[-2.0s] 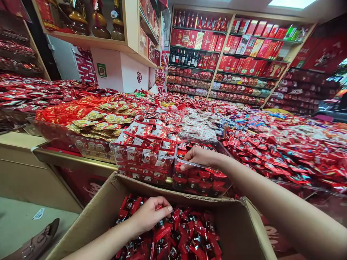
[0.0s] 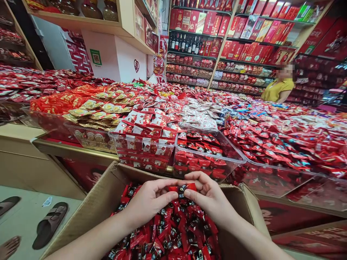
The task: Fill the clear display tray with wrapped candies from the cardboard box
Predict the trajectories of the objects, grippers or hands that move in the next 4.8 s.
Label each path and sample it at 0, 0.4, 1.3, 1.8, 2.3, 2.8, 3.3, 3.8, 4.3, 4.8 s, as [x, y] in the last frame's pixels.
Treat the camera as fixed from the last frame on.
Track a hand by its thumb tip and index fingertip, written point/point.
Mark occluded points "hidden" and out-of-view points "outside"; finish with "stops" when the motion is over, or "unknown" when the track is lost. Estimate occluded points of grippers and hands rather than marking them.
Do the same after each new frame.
red and black wrapped candy: [182, 190] [182, 145] hidden hidden hidden hidden hidden hidden hidden hidden
left hand: [177, 195]/[180, 181] [172, 187]/[174, 187] [170, 189]/[171, 187] stops
right hand: [186, 192]/[186, 180] [191, 147]/[189, 148] [179, 150]/[180, 157] [180, 150]/[181, 147] [186, 147]/[186, 146] [182, 154]/[181, 152] [182, 153]/[180, 155] [182, 144]/[183, 147] [183, 153]/[185, 157] [178, 154]/[181, 153]

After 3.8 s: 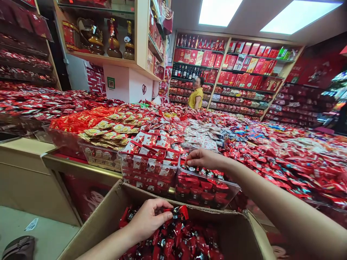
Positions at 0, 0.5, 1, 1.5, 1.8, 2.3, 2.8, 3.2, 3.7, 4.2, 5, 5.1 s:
red and black wrapped candy: [178, 212] [177, 212] [178, 213] [178, 212] [179, 204] [178, 205] [184, 216] [186, 219] [209, 160] [203, 169] [200, 171] [200, 171]
left hand: [172, 214]/[174, 212] [172, 213]/[174, 210] [173, 214]/[174, 211] [173, 213]/[176, 211] [173, 207]/[174, 203] [174, 208]/[174, 204] [181, 220]/[176, 217] [184, 223]/[181, 220] [177, 211]/[177, 212] [177, 212]/[176, 214] stops
right hand: [187, 165]/[187, 168] [188, 174]/[189, 178] [182, 175]/[186, 174] [185, 170]/[187, 172] [189, 172]/[186, 171] [187, 169]/[188, 173] [190, 219]/[190, 216] [188, 232]/[182, 211] [210, 160]/[214, 156] [203, 173]/[206, 170] [200, 177]/[202, 182] [200, 176]/[201, 182]

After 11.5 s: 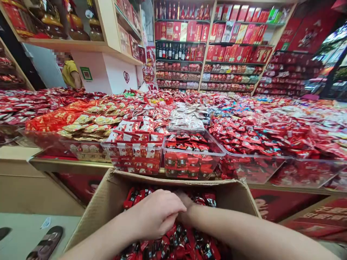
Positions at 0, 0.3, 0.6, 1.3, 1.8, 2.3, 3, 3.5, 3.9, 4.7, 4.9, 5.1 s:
red and black wrapped candy: hidden [172, 206] [175, 200] [207, 133] [191, 147] [190, 150] [190, 152] hidden hidden hidden hidden hidden
red and black wrapped candy: hidden hidden hidden hidden hidden hidden hidden hidden hidden [172, 204] [175, 197] [179, 205]
left hand: [174, 215]/[190, 215] [169, 215]/[174, 193] [175, 202]/[178, 193] [172, 155]/[180, 148] [186, 151]/[189, 154] [186, 156]/[187, 158] [188, 155]/[189, 158] [188, 155]/[189, 159] [190, 154]/[189, 158] [193, 154]/[188, 157] stops
right hand: [173, 216]/[171, 213] [179, 211]/[168, 213] [176, 204]/[177, 202] [214, 139]/[208, 135] [196, 150]/[195, 152] [196, 155]/[192, 158] [192, 156]/[191, 158] [199, 230]/[198, 225] [188, 241]/[176, 224] [177, 206]/[175, 199] [181, 199]/[174, 189] [184, 213]/[175, 203]

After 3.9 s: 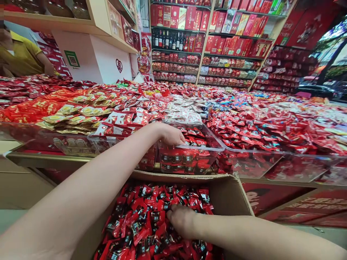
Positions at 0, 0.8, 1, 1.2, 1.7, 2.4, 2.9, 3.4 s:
red and black wrapped candy: hidden [166, 202] [169, 195] [174, 203] [166, 222] [198, 148] [197, 144] [190, 143]
right hand: [182, 236]/[171, 220] [172, 204]/[169, 196] [176, 198]/[168, 186] [179, 212]/[170, 202] [174, 213]/[170, 217] [203, 154]/[209, 145] [204, 147]/[203, 146] [193, 146]/[204, 149]

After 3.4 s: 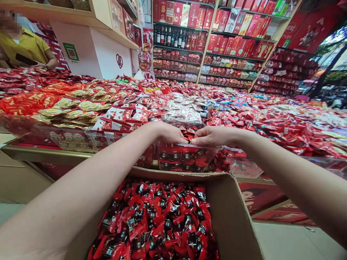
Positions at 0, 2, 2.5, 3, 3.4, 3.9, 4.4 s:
red and black wrapped candy: hidden hidden hidden hidden [182, 184] [190, 227] [203, 195]
right hand: [192, 144]/[202, 147] [200, 147]/[200, 148] [188, 224]/[183, 219] [179, 235]/[177, 236] [182, 184]/[185, 190] [202, 220]/[193, 228] [221, 194]/[205, 183]

